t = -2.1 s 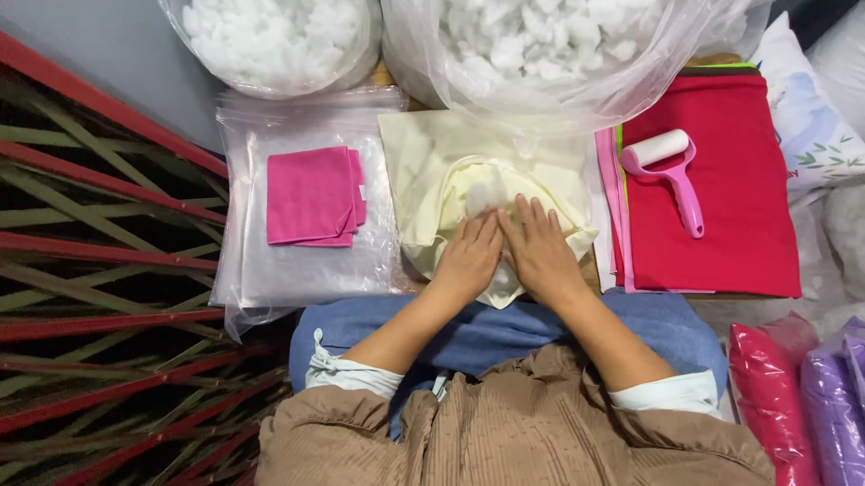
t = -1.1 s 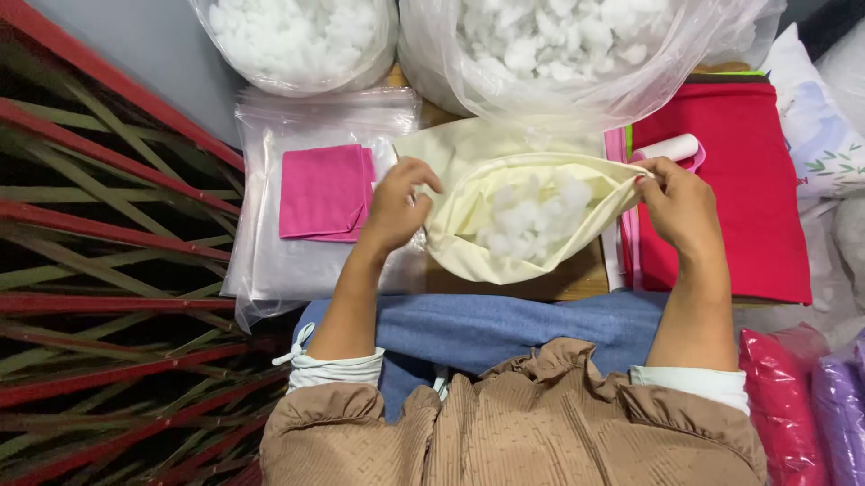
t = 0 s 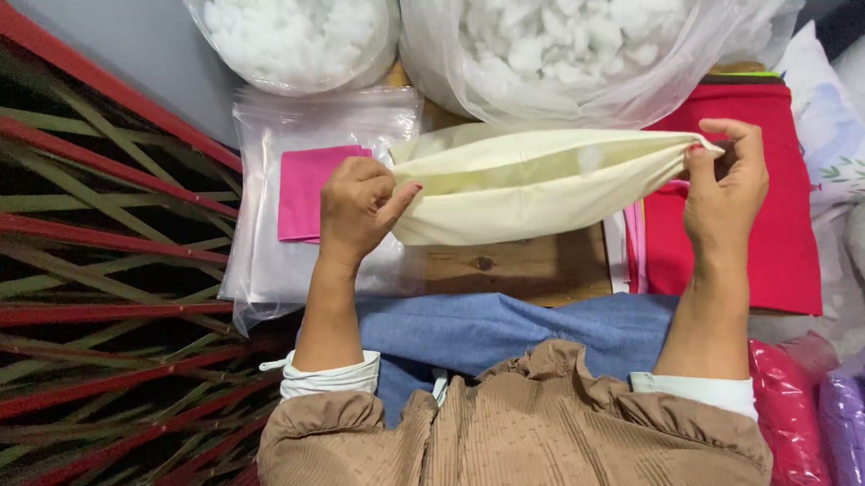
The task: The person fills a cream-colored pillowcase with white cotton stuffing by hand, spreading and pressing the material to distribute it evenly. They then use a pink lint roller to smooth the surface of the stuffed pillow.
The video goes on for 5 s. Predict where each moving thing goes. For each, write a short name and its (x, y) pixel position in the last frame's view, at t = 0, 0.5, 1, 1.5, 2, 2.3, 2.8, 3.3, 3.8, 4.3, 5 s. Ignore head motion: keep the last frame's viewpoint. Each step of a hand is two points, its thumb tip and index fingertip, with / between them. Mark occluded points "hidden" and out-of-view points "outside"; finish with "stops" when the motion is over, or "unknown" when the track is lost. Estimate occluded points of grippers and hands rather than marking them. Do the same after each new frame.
cream-colored pillowcase: (534, 185) (509, 187) (538, 224) (520, 200) (507, 202) (549, 143) (497, 206) (480, 208) (474, 205) (477, 192) (500, 223)
left hand: (414, 183)/(387, 205) (383, 190)/(377, 194) (346, 180)/(340, 158) (349, 241)/(362, 217) (398, 221)/(402, 210) (356, 177)/(351, 163) (384, 249)/(386, 241) (546, 214)/(552, 204) (529, 179)/(533, 188) (487, 184)/(488, 198) (465, 239)/(441, 195)
right hand: (696, 154)/(704, 128) (661, 170)/(647, 148) (747, 158)/(744, 130) (714, 242)/(707, 226) (635, 229)/(628, 228) (790, 183)/(772, 173) (612, 249)/(613, 233) (566, 203)/(574, 181) (549, 194)/(549, 174) (602, 163)/(602, 157) (566, 217)/(578, 190)

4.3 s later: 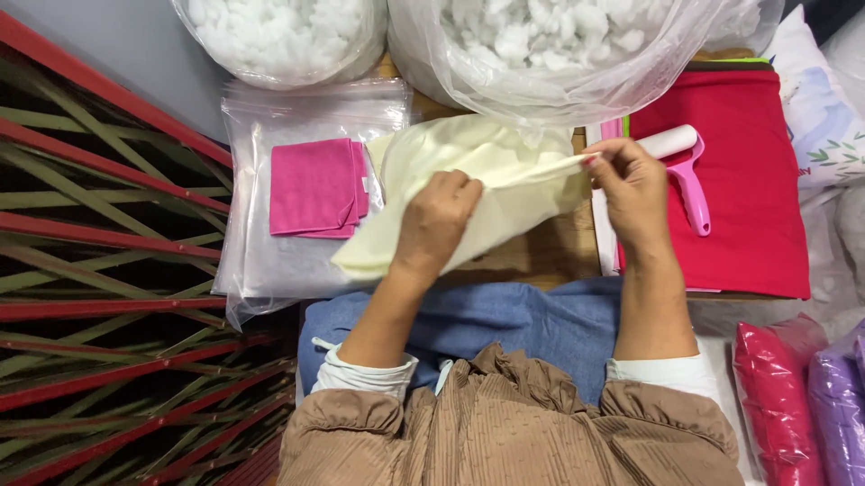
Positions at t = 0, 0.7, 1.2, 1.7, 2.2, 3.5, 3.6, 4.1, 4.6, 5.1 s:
cream-colored pillowcase: (462, 192) (487, 221) (483, 220) (489, 216) (486, 207) (518, 163) (495, 181) (477, 208) (476, 213) (480, 215)
left hand: (470, 184)/(471, 198) (453, 238)/(427, 195) (481, 218)/(460, 184) (480, 180)/(463, 152) (454, 156)/(420, 133) (408, 120)/(383, 105) (412, 128)/(340, 99) (473, 202)/(445, 170) (453, 160)/(442, 134) (455, 205)/(445, 177)
right hand: (587, 160)/(586, 153) (553, 214)/(565, 186) (490, 208)/(503, 174) (488, 180)/(499, 150) (510, 146)/(542, 134) (648, 104)/(753, 42) (576, 115)/(665, 69) (493, 193)/(514, 158) (466, 165)/(475, 134) (500, 191)/(514, 158)

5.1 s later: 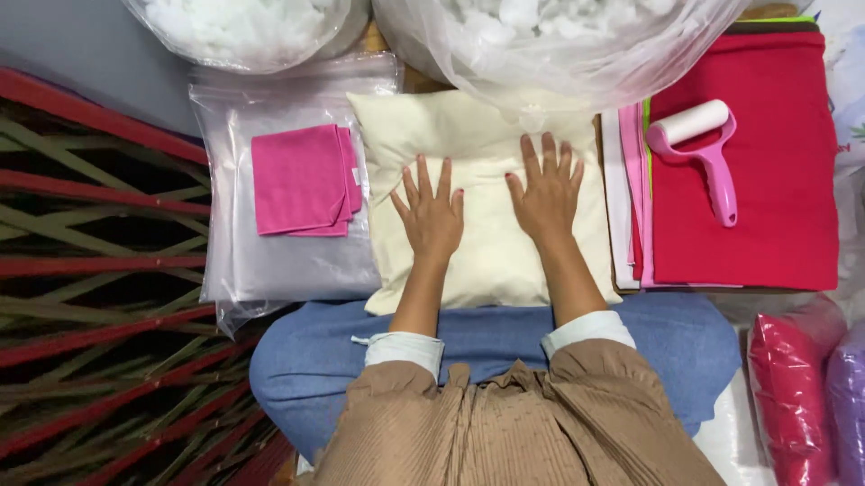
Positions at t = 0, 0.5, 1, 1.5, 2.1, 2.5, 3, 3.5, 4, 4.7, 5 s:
cream-colored pillowcase: (487, 203) (480, 198) (487, 216) (487, 191) (484, 200) (485, 191) (486, 187) (483, 191) (599, 169) (507, 184) (503, 171)
left hand: (460, 192)/(447, 161) (471, 234)/(451, 200) (486, 218)/(461, 180) (471, 171)/(455, 138) (461, 156)/(436, 127) (479, 204)/(458, 167) (443, 172)/(414, 151) (420, 157)/(355, 134) (390, 164)/(390, 152) (488, 179)/(458, 143) (485, 187)/(458, 156)
right hand: (508, 176)/(524, 138) (519, 220)/(539, 185) (500, 222)/(510, 186) (489, 175)/(496, 138) (495, 153)/(519, 128) (510, 194)/(532, 160) (553, 162)/(577, 139) (543, 203)/(552, 167) (693, 207)/(762, 158) (534, 161)/(569, 119) (529, 177)/(554, 142)

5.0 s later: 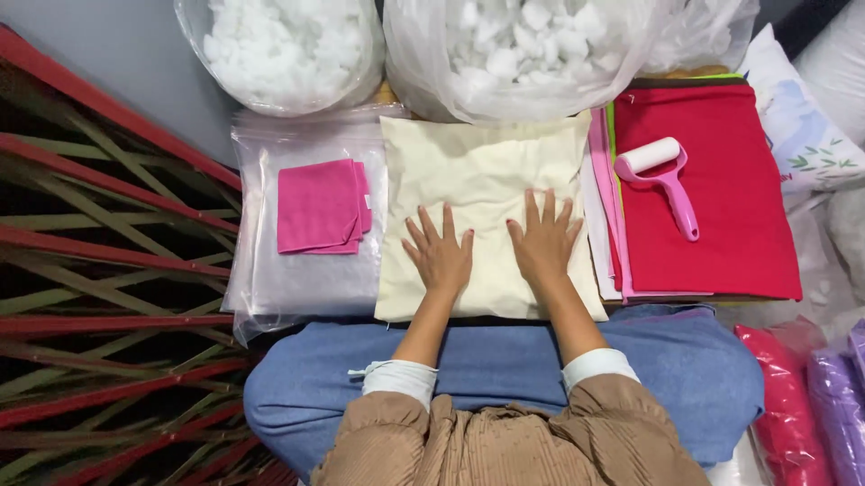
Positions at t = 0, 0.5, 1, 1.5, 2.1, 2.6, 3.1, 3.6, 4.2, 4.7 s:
cream-colored pillowcase: (487, 219) (477, 226) (479, 230) (485, 225) (485, 227) (489, 213) (478, 215) (505, 215) (497, 237) (482, 234)
left hand: (472, 232)/(447, 208) (466, 177)/(456, 152) (467, 222)/(456, 198) (461, 267)/(442, 239) (486, 242)/(469, 211) (472, 184)/(460, 160) (434, 147)/(397, 131) (403, 218)/(350, 141) (377, 327)/(419, 302) (474, 247)/(455, 223)
right hand: (509, 223)/(528, 193) (476, 177)/(495, 155) (485, 216)/(496, 188) (521, 255)/(535, 227) (500, 243)/(505, 210) (503, 185)/(515, 158) (516, 144)/(531, 139) (612, 226)/(625, 199) (637, 329)/(616, 301) (481, 258)/(486, 227)

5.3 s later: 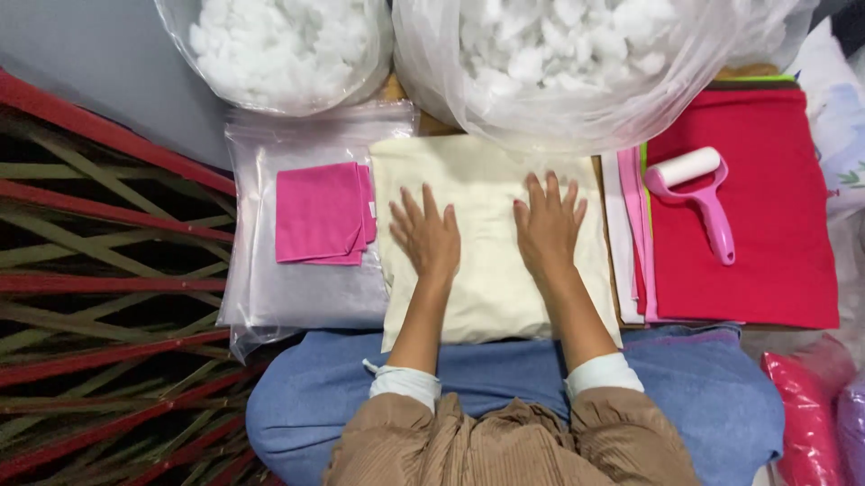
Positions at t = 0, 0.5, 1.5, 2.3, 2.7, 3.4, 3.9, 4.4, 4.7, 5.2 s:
cream-colored pillowcase: (492, 240) (488, 241) (491, 246) (493, 239) (491, 233) (484, 242) (496, 232) (482, 229) (530, 227) (539, 259)
left hand: (451, 207)/(425, 186) (470, 176)/(459, 155) (464, 265)/(441, 238) (463, 229)/(438, 198) (458, 194)/(433, 165) (434, 178)/(410, 159) (489, 277)/(482, 257) (471, 255)/(474, 250) (423, 211)/(432, 206) (417, 129)/(405, 96)
right hand: (515, 205)/(529, 176) (478, 181)/(485, 156) (528, 259)/(549, 228) (532, 227)/(549, 197) (514, 189)/(531, 164) (527, 183)/(544, 171) (509, 317)/(506, 273) (552, 294)/(541, 250) (647, 220)/(638, 200) (703, 84)/(717, 79)

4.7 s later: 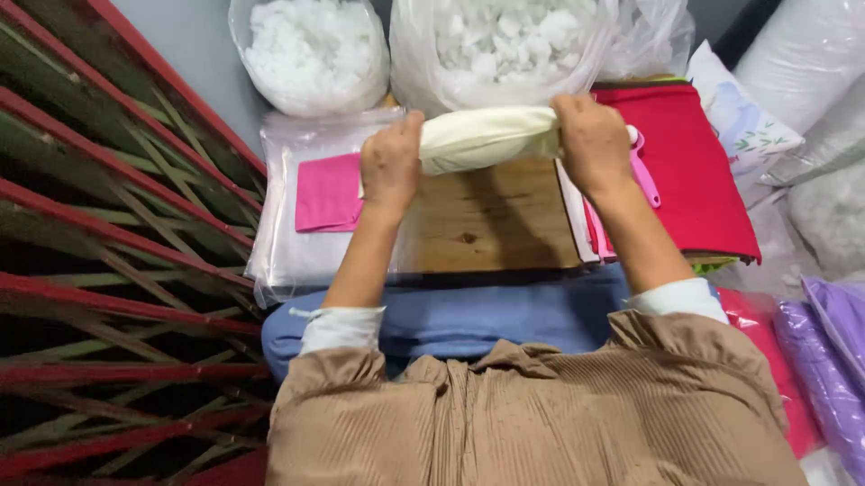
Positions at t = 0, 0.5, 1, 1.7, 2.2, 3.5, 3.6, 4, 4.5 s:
cream-colored pillowcase: (487, 138) (494, 155) (484, 199) (479, 203) (472, 182) (477, 195) (478, 189) (477, 186) (472, 191)
left hand: (411, 130)/(417, 123) (403, 65)/(394, 42) (448, 203)/(426, 190) (438, 152)/(402, 140) (421, 139)/(398, 117) (460, 205)/(449, 186) (433, 195)/(416, 181) (441, 158)/(425, 140) (454, 148)/(442, 128)
right hand: (569, 129)/(557, 109) (576, 20)/(581, 14) (525, 176)/(541, 162) (509, 139)/(529, 128) (537, 130)/(546, 113) (477, 207)/(480, 185) (504, 184)/(512, 161) (495, 149)/(505, 135) (506, 149)/(535, 133)

